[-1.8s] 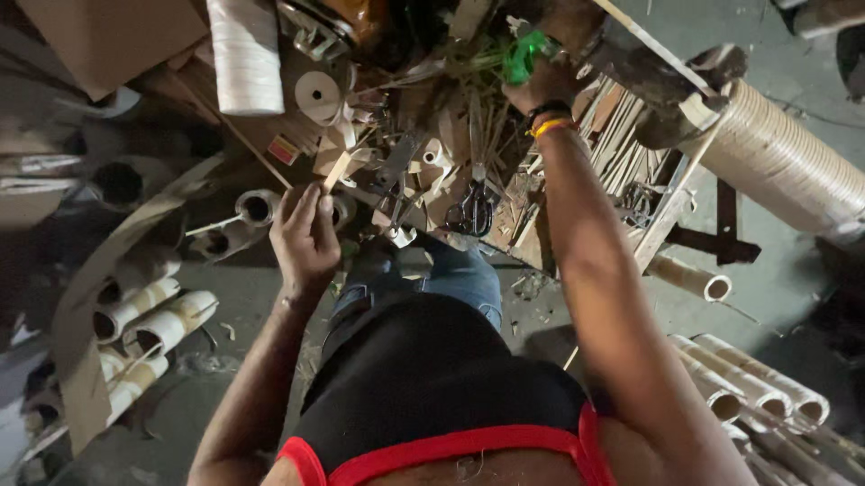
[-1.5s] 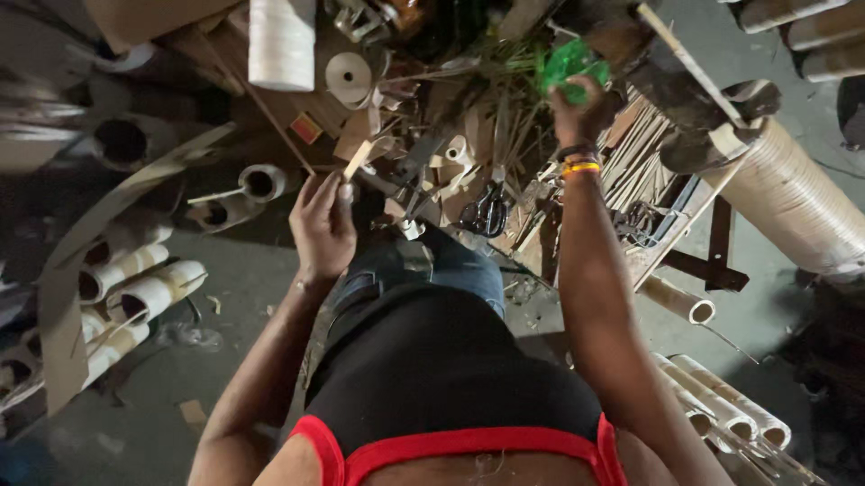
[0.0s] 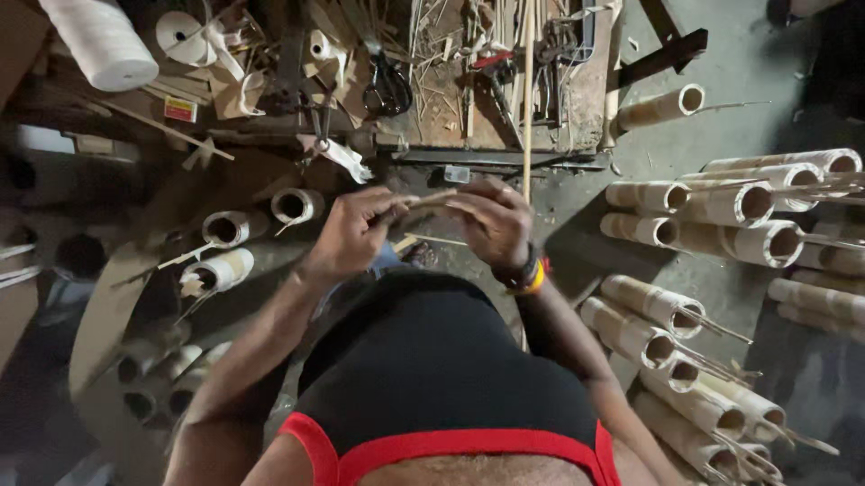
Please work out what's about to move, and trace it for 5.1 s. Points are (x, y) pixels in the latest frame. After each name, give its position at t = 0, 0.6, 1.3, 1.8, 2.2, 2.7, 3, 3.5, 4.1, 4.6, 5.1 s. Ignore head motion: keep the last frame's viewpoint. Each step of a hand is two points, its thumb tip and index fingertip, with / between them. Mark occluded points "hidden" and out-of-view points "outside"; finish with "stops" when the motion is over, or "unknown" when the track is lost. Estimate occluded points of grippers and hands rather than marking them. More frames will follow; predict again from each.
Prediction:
folded thin bamboo strip: (427, 201) (471, 300) (460, 270) (451, 261) (451, 233) (505, 172) (477, 146) (451, 125) (425, 106) (442, 178) (478, 261)
small white tape roll: (322, 45) (322, 45) (322, 45) (322, 45) (322, 45) (322, 45) (322, 45) (327, 62) (360, 90) (386, 169) (364, 266)
left hand: (394, 215)/(412, 196) (458, 302)/(468, 291) (443, 292)/(452, 279) (436, 272)/(447, 268) (441, 244)/(444, 241) (264, 104)/(256, 90) (238, 49)/(237, 30) (325, 59)/(329, 40) (365, 88)/(370, 89) (403, 187)/(390, 171) (379, 283)/(369, 252)
right hand: (452, 202)/(453, 195) (508, 308)/(509, 302) (507, 254)/(507, 239) (486, 244)/(485, 234) (477, 227)/(473, 221) (504, 180)/(499, 179) (485, 146)/(476, 150) (462, 119)/(453, 127) (405, 98)/(419, 53) (413, 170)/(409, 127) (454, 242)/(450, 203)

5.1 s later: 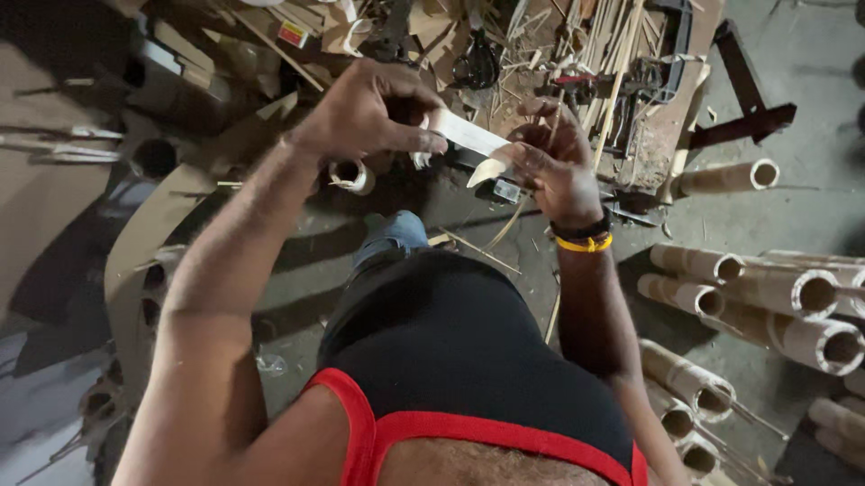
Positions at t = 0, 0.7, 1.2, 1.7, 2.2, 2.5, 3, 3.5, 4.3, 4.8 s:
folded thin bamboo strip: (535, 175) (511, 189) (504, 177) (497, 163) (488, 149) (440, 161) (438, 175) (436, 180) (514, 151) (511, 142)
small white tape roll: (434, 124) hidden hidden hidden hidden outside outside outside outside hidden
large black-handled scissors: (477, 47) (477, 47) (477, 47) (482, 31) (469, 59) (397, 41) (406, 21) (421, 4) (509, 17) (468, 25)
strip of white tape: (473, 138) (391, 91) (279, 89) (233, 42) outside outside outside (357, 46) (346, 49) (361, 2)
left hand: (441, 150)/(441, 118) (83, 139)/(62, 129) (57, 178)/(41, 172) (122, 87)/(114, 83) outside outside outside outside outside outside
right hand: (519, 147)/(524, 110) (503, 148)/(510, 133) (472, 60)/(511, 41) (454, 48)/(462, 16) (482, 84)/(467, 90) (486, 68)/(407, 104) (511, 67)/(414, 103) (535, 63)/(442, 99) (507, 47)/(501, 70) (449, 47)/(472, 64)

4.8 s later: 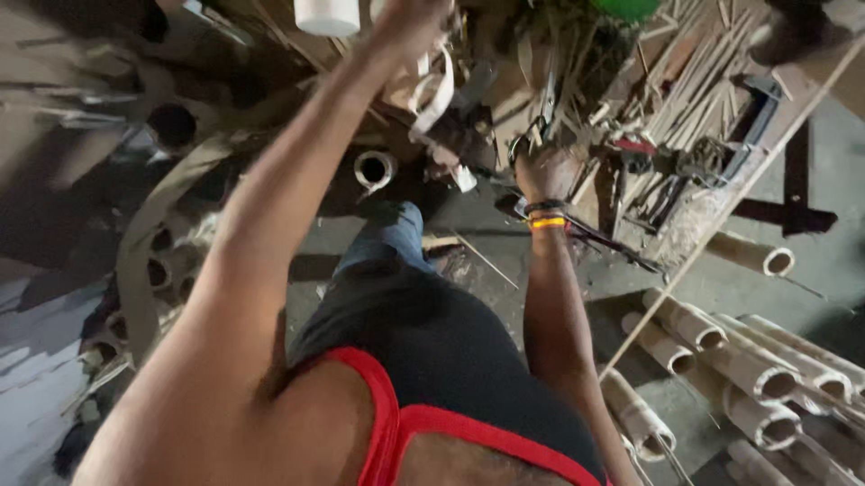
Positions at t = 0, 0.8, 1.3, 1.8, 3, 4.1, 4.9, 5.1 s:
folded thin bamboo strip: (556, 309) (557, 310) (560, 367) (515, 370) (523, 435) (502, 466) (504, 479) outside
large black-handled scissors: (543, 124) (526, 135) stops
strip of white tape: (438, 97) (488, 242) outside (419, 417) (507, 407) (493, 429) (492, 445) (493, 445)
left hand: outside (489, 230)/(490, 221) outside (464, 392)/(465, 373) (493, 403)/(500, 398) (491, 433)/(504, 440) (472, 426)/(495, 447) (479, 436)/(488, 457)
right hand: (516, 138)/(534, 156) (599, 261)/(589, 250) (568, 346)/(567, 304) (537, 375)/(518, 355) (522, 432)/(516, 389) (518, 440)/(496, 418) (513, 451)/(494, 442) (513, 444)/(483, 426)

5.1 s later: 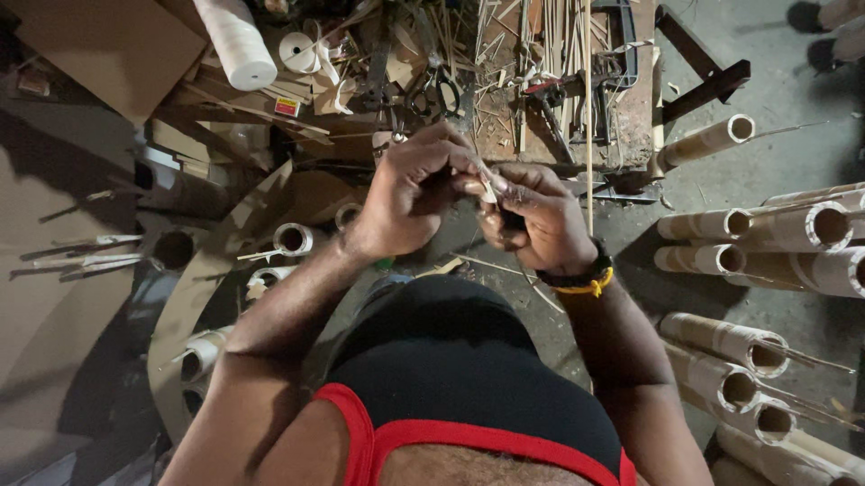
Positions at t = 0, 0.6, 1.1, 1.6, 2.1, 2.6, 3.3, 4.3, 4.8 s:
folded thin bamboo strip: (516, 250) (522, 234) (485, 224) (430, 171) (537, 111) (528, 24) (445, 28) (570, 83) (571, 91)
strip of white tape: (487, 186) (453, 165) (501, 132) (504, 157) (532, 170) (525, 62) outside outside outside
left hand: (469, 183)/(477, 175) (471, 126)/(475, 120) (499, 129)/(496, 126) (509, 127)/(512, 120) (532, 113)/(539, 100) (542, 9)/(543, 7) (539, 3)/outside outside/(568, 7) outside
right hand: (506, 183)/(474, 187) (508, 154)/(502, 161) (508, 136)/(498, 135) (528, 136)/(522, 106) (545, 111)/(548, 108) (542, 30)/(542, 41) (572, 2)/outside outside unknown

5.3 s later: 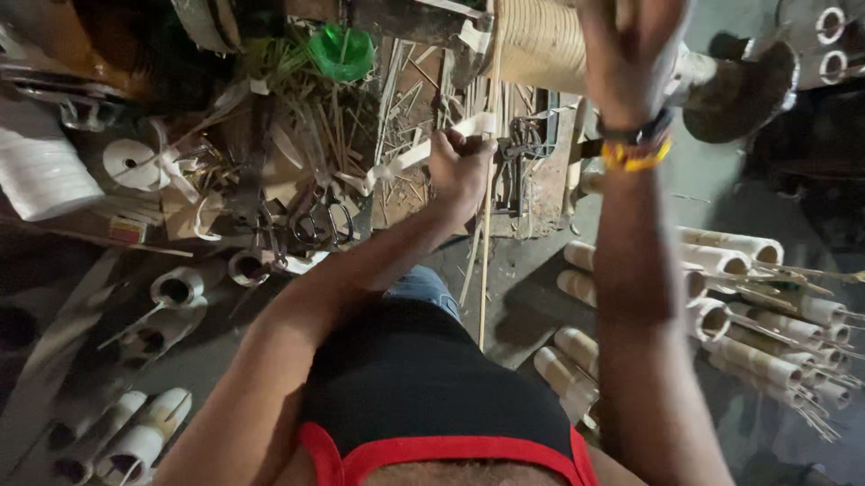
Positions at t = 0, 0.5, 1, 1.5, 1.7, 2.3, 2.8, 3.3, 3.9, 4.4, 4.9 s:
folded thin bamboo strip: (476, 236) (465, 218) (466, 220) (464, 220) (468, 210) (472, 215) (471, 213) (469, 216) (469, 226) (467, 160) (460, 151)
strip of white tape: (422, 151) (466, 132) (504, 145) (471, 129) (473, 129) (477, 129) (478, 132) (480, 131) (481, 128) (478, 85) (472, 57)
left hand: (488, 141)/(465, 137) (476, 149)/(463, 137) (478, 148)/(472, 130) (473, 152)/(474, 133) (475, 153)/(472, 140) (476, 152)/(473, 166) (473, 156)/(471, 163) (473, 157)/(469, 165) (472, 170)/(475, 167) (470, 127)/(467, 121) (467, 95)/(464, 97)

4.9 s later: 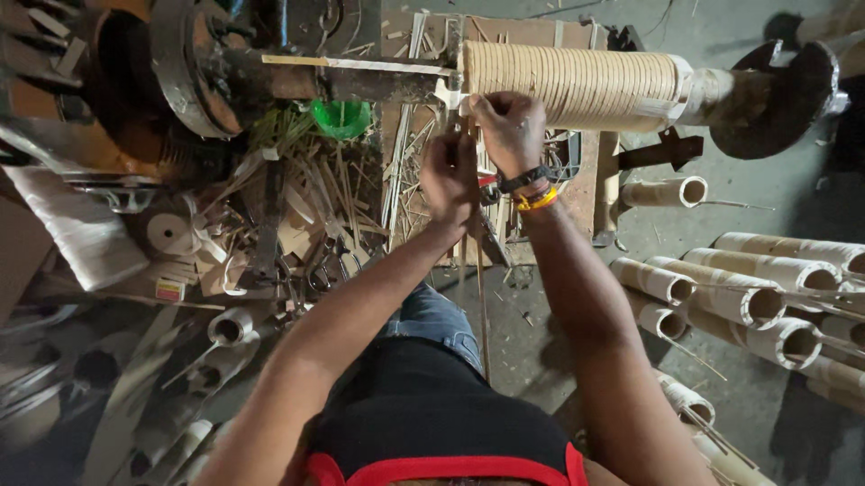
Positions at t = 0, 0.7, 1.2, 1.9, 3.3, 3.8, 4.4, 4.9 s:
folded thin bamboo strip: (464, 196) (467, 191) (452, 204) (457, 212) (463, 216) (473, 217) (468, 211) (465, 212)
strip of white tape: (466, 104) (464, 100) (450, 98) (460, 91) (467, 96) (473, 97) stops
left hand: (464, 141)/(463, 143) (462, 132)/(457, 137) (447, 127)/(448, 134) (461, 121)/(457, 115) (469, 115)/(469, 118) (468, 124)/(470, 134) (467, 131)/(464, 135) (471, 133)/(465, 134)
right hand: (476, 97)/(478, 106) (473, 92)/(480, 104) (459, 88)/(467, 104) (470, 82)/(476, 101) (475, 90)/(475, 98) (486, 88)/(500, 113) (483, 91)/(491, 117) (483, 98)/(483, 104)

